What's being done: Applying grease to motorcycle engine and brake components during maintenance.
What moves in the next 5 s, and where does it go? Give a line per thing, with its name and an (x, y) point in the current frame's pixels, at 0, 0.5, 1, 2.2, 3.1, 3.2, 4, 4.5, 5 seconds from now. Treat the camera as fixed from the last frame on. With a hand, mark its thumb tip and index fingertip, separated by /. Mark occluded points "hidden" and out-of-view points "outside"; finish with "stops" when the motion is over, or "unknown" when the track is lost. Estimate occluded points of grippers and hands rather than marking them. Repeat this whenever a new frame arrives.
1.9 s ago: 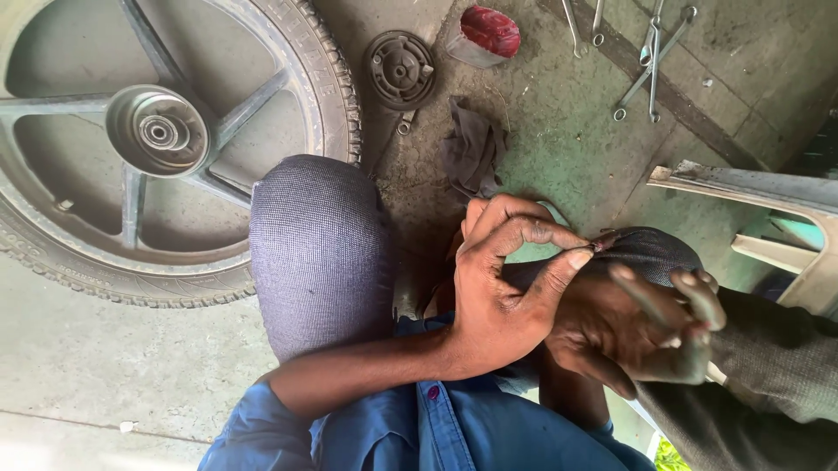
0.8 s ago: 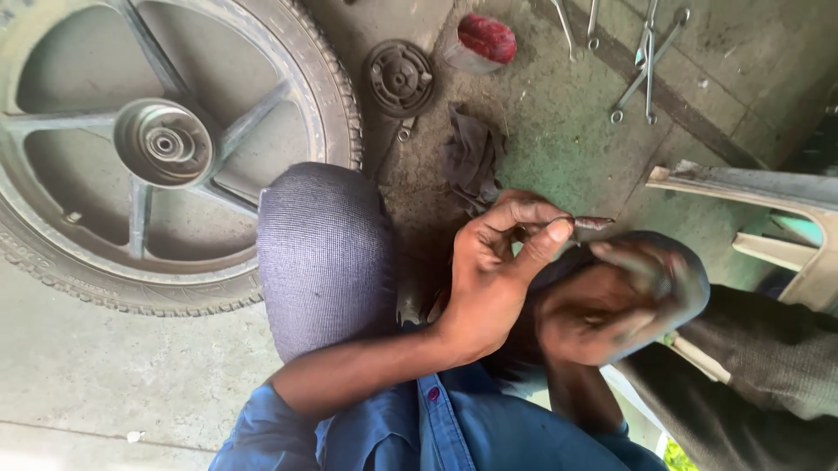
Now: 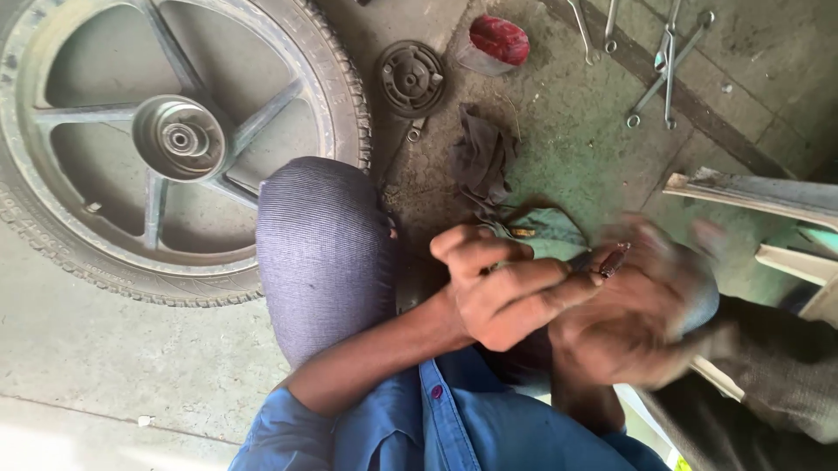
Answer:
small hooked metal spring: (613, 260) (613, 262) (609, 265) hidden (333, 160) (338, 164) (360, 177) (370, 179) (390, 178)
dark grey rag: (482, 154) (482, 154) (482, 154) (482, 154) (482, 154) (471, 142) (456, 189) stops
left hand: (586, 286)/(588, 280) (587, 302)/(602, 289) (577, 310)/(599, 295) (208, 128)/(197, 133) (325, 165)/(327, 166) (330, 169)/(336, 171) (348, 184)/(356, 184) (354, 188)/(365, 185) (380, 181)/(382, 179)
right hand: (720, 300)/(662, 217) (605, 410)/(734, 325) (616, 407)/(721, 338) (735, 141)/(764, 110) (514, 176)/(548, 134) (497, 171)/(533, 122) (451, 151)/(463, 104) (405, 186)/(396, 174) (402, 177)/(432, 134)

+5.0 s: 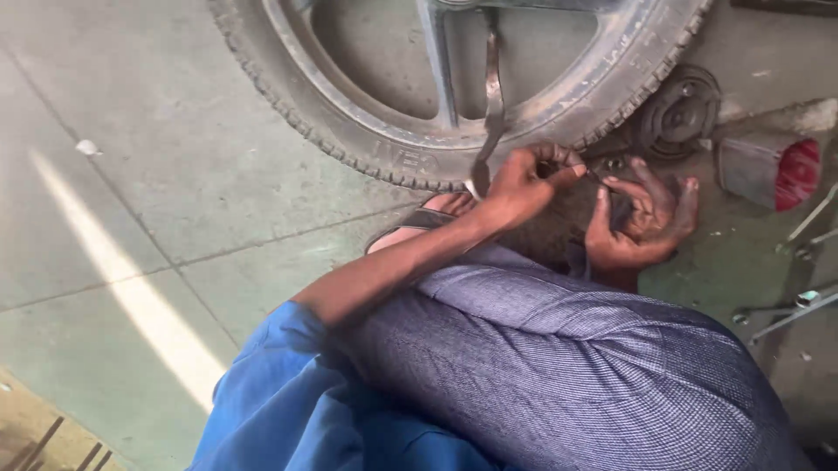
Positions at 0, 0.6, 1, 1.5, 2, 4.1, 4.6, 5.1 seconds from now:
small hooked metal spring: (593, 177) (610, 170) (667, 169) (711, 191) (711, 194) (730, 191) (751, 191) (833, 17)
metal brake pedal lever: (494, 111) (494, 111) (494, 111) (494, 111) (527, 116) hidden hidden hidden
left hand: (579, 170)/(576, 169) (594, 169)/(593, 166) (605, 174)/(603, 161) (607, 54)/(594, 25) (521, 137)/(514, 94) unknown
right hand: (602, 184)/(693, 179) (620, 177)/(713, 180) (675, 185)/(799, 189) (717, 201)/(830, 228) (711, 204)/(832, 226) (724, 202)/(837, 227) (747, 204)/outside (836, 52)/outside

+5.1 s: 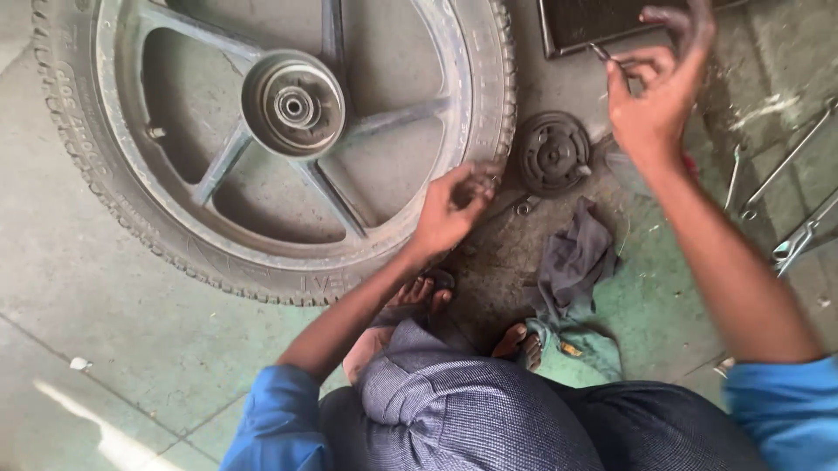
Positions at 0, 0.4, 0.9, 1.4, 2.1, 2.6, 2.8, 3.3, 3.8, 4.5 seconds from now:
small hooked metal spring: (601, 52) (574, 43) (574, 35) (576, 59) (574, 72) (580, 69) (585, 71) (591, 79) hidden hidden
small hooked metal spring: (484, 184) (492, 208) (487, 208) (489, 205) (495, 211) (498, 210) (498, 210) (501, 212) (504, 193) (536, 176)
left hand: (481, 194)/(495, 173) (491, 217)/(504, 198) (487, 216)/(500, 197) (487, 215)/(500, 197) (492, 221)/(508, 203) (496, 219)/(510, 203) (497, 220)/(512, 203) (497, 221)/(512, 204) (508, 209)/(514, 180) (524, 188)/(527, 157)
right hand: (620, 72)/(696, 13) (590, 34)/outside (587, 38)/(590, 31) (595, 65)/(601, 47) (596, 72)/(593, 65) (592, 69)/(595, 64) (600, 72)/(596, 63) (614, 80)/(618, 94) (608, 198)/(629, 145) (548, 242)/(621, 198)

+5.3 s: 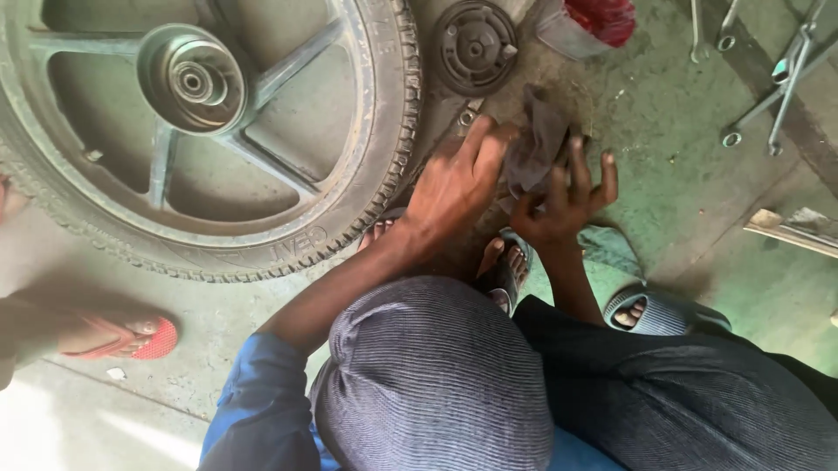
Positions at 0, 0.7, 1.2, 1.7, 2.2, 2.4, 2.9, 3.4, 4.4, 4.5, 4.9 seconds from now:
small hooked metal spring: (518, 145) (514, 143) (524, 140) (519, 140) (502, 142) (497, 143) (501, 93) (535, 38) (579, 57) (583, 53) (598, 38)
cut plastic container of red grease: (587, 24) (587, 24) (587, 24) (587, 24) (587, 24) (587, 24) (580, 75) (558, 114) (555, 63) hidden hidden
dark grey rag: (537, 144) (546, 141) (553, 146) (546, 148) (547, 142) (501, 170) stops
left hand: (479, 166)/(488, 139) (491, 189)/(507, 170) (491, 187)/(521, 190) (487, 182)/(513, 195) (492, 182)/(503, 174) (476, 160)/(475, 154) (490, 109)/(488, 97) (528, 54)/(526, 46) (569, 66)/(554, 54) (565, 64)/(547, 39) (587, 50)/(571, 41)
right hand: (545, 188)/(551, 161) (531, 191)/(531, 156) (531, 213)/(531, 169) (544, 188)/(540, 159) (528, 177)/(530, 139) (587, 139)/(627, 105) (564, 104)/(642, 73) (540, 139)/(591, 123) (511, 158)/(521, 121) (507, 155)/(505, 121) (518, 134)/(514, 106)

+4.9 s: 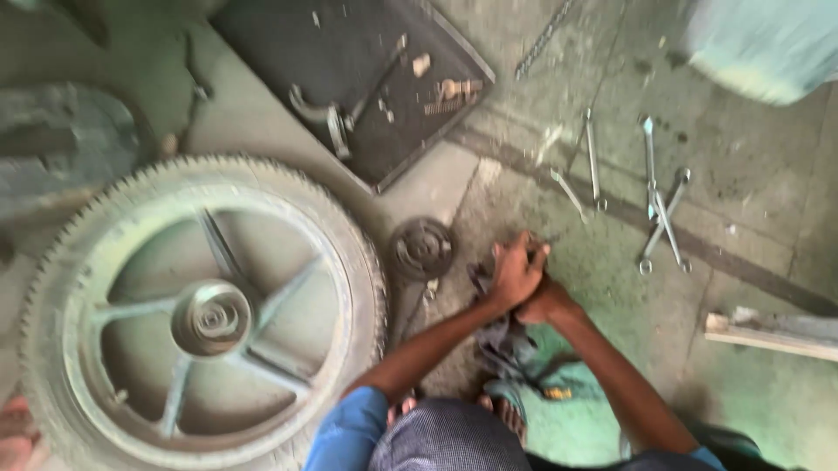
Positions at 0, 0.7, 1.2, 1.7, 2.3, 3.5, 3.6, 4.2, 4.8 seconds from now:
small hooked metal spring: (551, 241) (541, 232) (531, 252) (513, 288) (558, 425) (561, 440) (563, 441) (550, 427) (546, 420)
left hand: (546, 250)/(534, 245) (538, 242)/(526, 240) (513, 234)/(511, 234) (500, 304)/(493, 293) (522, 438)/(525, 429) (536, 457)/(537, 440) (532, 453)/(534, 437) (514, 442)/(525, 424) (527, 455)/(529, 428)
right hand: (521, 313)/(512, 291) (522, 300)/(511, 280) (553, 330)/(561, 310) (748, 453)/(695, 372) outside/(571, 455) outside outside outside/(649, 466) (612, 470)/(610, 435)

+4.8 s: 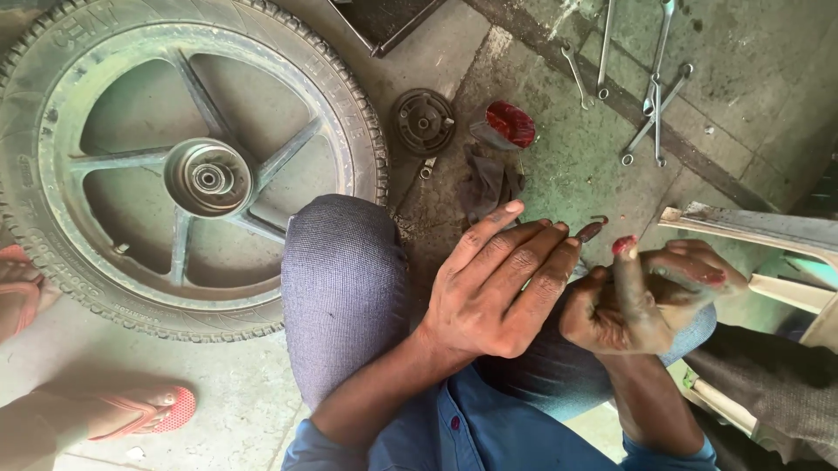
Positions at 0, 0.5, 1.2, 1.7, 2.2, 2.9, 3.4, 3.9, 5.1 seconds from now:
small hooked metal spring: (589, 232) (592, 237) (591, 235) (601, 249) (599, 241) (595, 244) (608, 268) (630, 292) (608, 259)
left hand: (563, 268)/(568, 242) (568, 269)/(574, 246) (561, 261)/(574, 247) (576, 275)/(585, 256) (571, 283)/(583, 254) (573, 287)/(581, 257) (584, 290)/(586, 279) (585, 296)/(603, 294) (570, 294)/(590, 267)
right hand: (625, 281)/(637, 249) (619, 290)/(608, 270) (605, 274)/(658, 286) (607, 313)/(685, 303) (564, 321)/(638, 258) (604, 280)/(620, 256) (643, 318)/(822, 263) (665, 289)/(706, 244) (639, 314)/(646, 301)

